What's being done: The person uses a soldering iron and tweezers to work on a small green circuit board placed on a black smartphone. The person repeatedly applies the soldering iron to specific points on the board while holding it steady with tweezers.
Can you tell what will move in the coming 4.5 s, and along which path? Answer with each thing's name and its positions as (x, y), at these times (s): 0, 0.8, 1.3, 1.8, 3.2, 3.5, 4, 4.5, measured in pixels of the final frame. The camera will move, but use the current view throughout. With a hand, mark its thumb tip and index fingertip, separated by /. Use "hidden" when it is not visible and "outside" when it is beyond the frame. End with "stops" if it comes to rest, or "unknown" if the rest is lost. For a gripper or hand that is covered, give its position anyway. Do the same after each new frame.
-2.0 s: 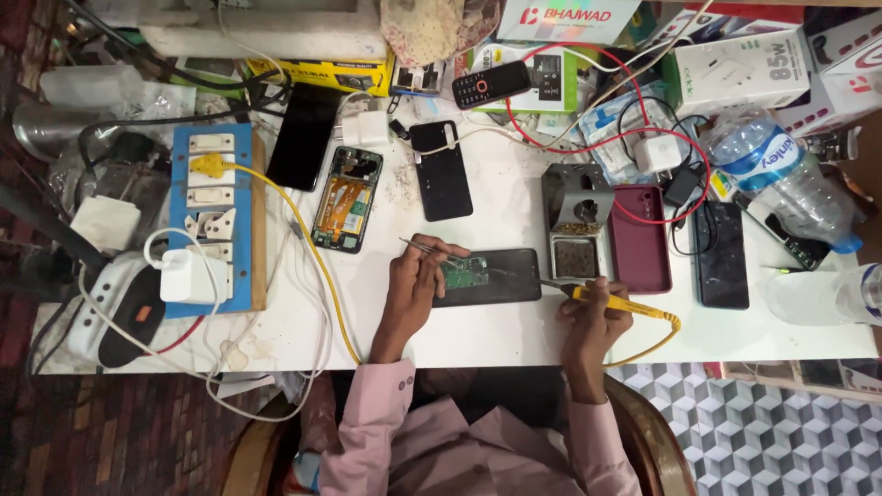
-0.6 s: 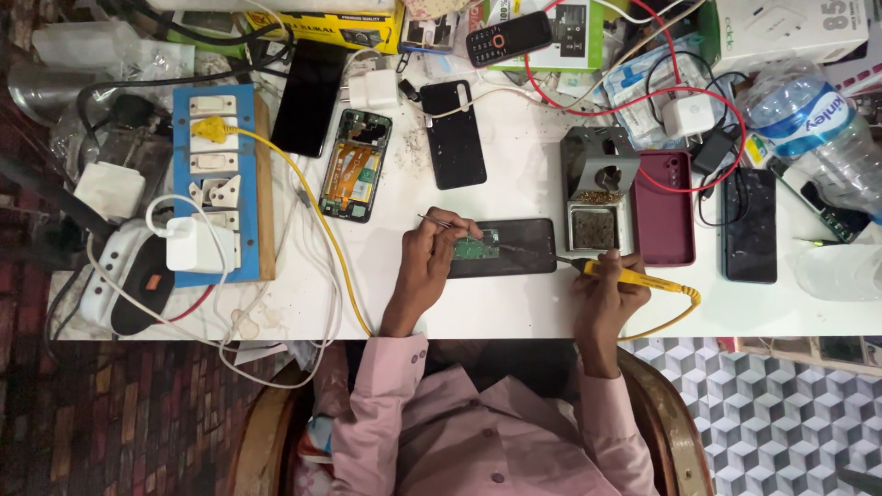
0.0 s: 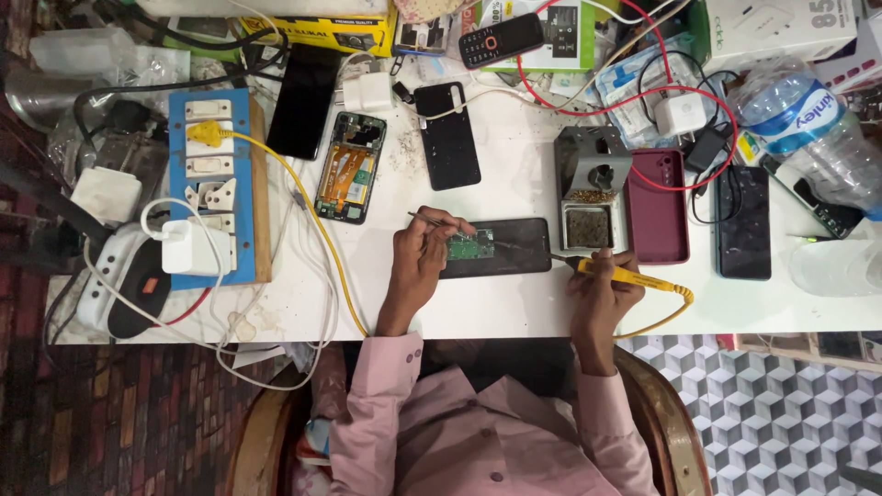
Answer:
yellow soldering iron: (587, 266) (589, 266) (589, 269) (587, 266) (645, 273) (692, 263) (649, 275) (641, 272)
right hand: (608, 251)/(601, 268) (609, 250)/(602, 266) (610, 251)/(603, 266) (604, 253)/(597, 265) (660, 277)/(647, 265) (725, 271)/(680, 267) (673, 264)/(659, 269) (668, 264)/(650, 273)

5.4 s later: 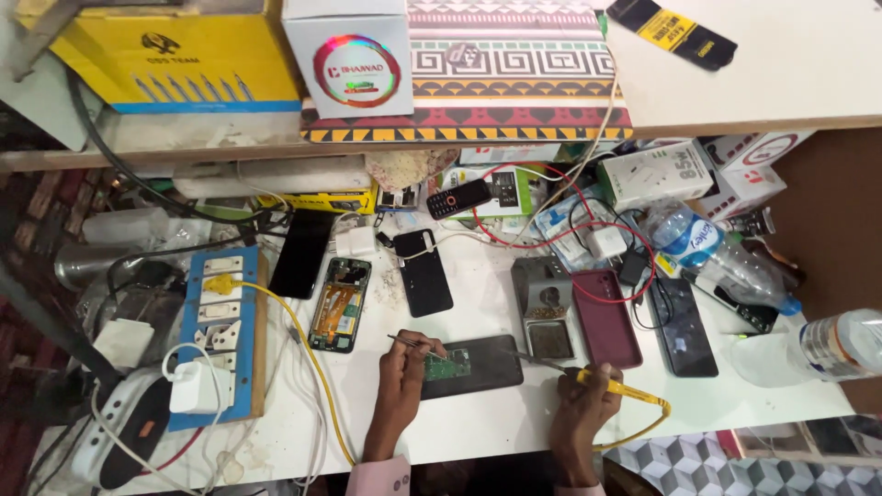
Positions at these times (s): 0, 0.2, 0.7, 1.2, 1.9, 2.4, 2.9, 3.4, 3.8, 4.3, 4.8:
yellow soldering iron: (583, 376) (580, 376) (581, 383) (567, 378) (556, 370) (559, 373) (556, 369) (553, 369) stops
right hand: (606, 363)/(589, 373) (605, 367)/(588, 376) (603, 367)/(588, 379) (585, 366)/(579, 369) (572, 359)/(572, 364) (577, 360)/(577, 365) (574, 360)/(570, 366) (569, 360)/(566, 368) stops

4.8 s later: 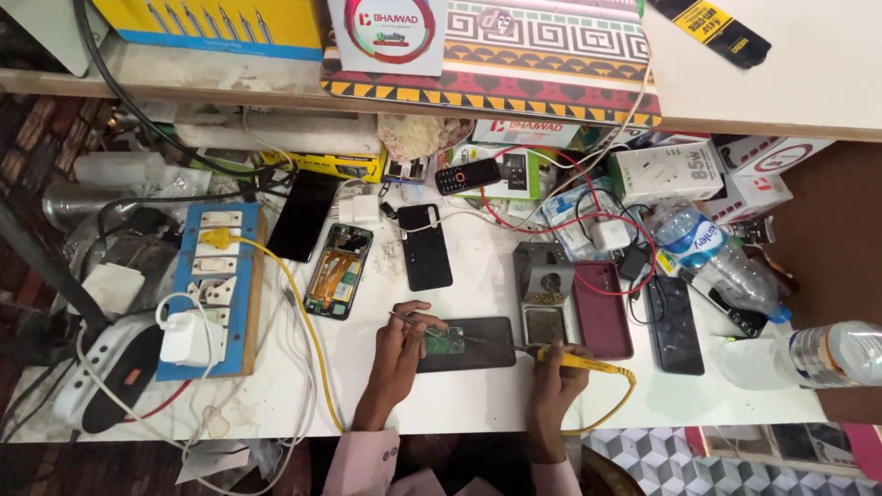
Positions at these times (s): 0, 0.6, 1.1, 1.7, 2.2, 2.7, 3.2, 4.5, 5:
left hand: (420, 317)/(429, 309) (423, 317)/(435, 322) (427, 321)/(434, 323) (425, 321)/(435, 320) (420, 316)/(436, 319) (427, 319)/(439, 330) stops

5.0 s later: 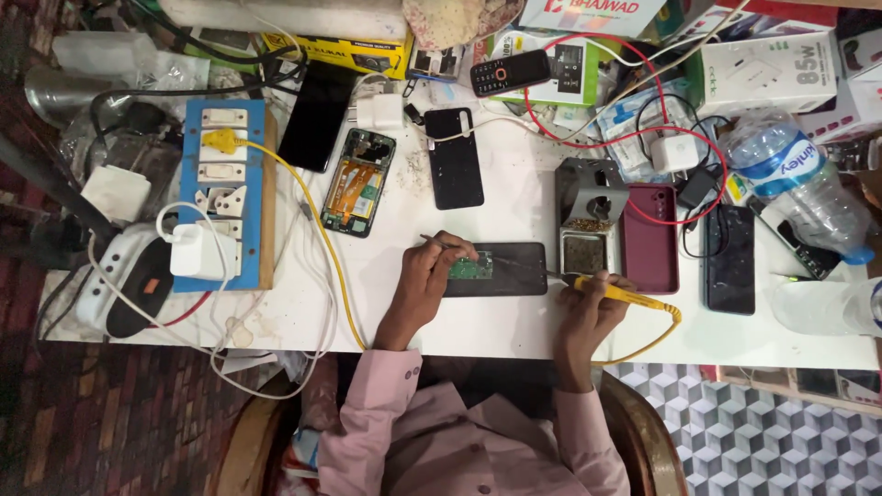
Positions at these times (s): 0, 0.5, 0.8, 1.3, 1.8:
left hand: (455, 245)/(464, 254) (455, 247)/(467, 256) (452, 246)/(467, 253) (454, 246)/(468, 255) (450, 248)/(463, 231)

